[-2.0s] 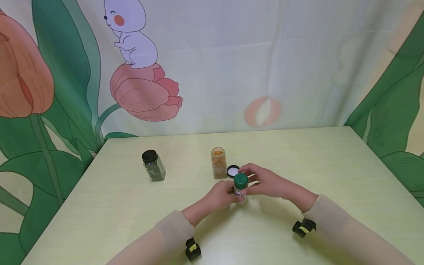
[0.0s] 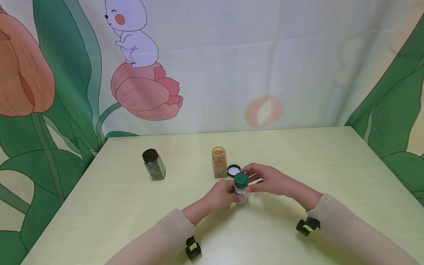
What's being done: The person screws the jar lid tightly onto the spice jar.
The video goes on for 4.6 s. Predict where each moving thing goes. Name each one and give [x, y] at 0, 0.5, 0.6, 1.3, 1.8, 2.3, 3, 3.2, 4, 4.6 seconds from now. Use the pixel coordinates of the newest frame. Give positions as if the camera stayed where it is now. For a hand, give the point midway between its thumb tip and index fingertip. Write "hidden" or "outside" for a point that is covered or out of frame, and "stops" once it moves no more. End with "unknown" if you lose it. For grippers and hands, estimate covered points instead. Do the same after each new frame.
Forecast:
small spice jar with white label: [241, 192] [241, 193] [241, 193] [240, 193] [234, 192] [229, 190] [217, 187] [214, 185] [201, 178] [194, 173]
green jar lid: [241, 179] [241, 179] [241, 179] [239, 179] [233, 178] [228, 177] [215, 174] [212, 172] [198, 165] [191, 160]
left hand: [237, 188] [236, 187] [236, 187] [235, 188] [231, 187] [225, 185] [215, 182] [211, 181] [200, 172] [194, 168]
right hand: [234, 176] [243, 180] [244, 181] [245, 183] [244, 184] stops

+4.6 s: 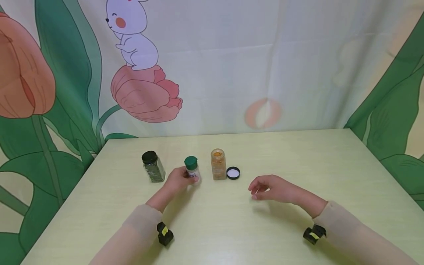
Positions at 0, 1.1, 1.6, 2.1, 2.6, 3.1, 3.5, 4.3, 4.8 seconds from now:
small spice jar with white label: [193, 174] [184, 173] stops
green jar lid: [191, 162] [182, 159] stops
left hand: [193, 170] [185, 167] [185, 167] [185, 166] [178, 175] [195, 178] [206, 167] [214, 158] [213, 158]
right hand: [242, 188] [241, 188] [241, 189] [242, 189] [244, 188] [244, 178] [240, 169] [231, 167] [227, 165]

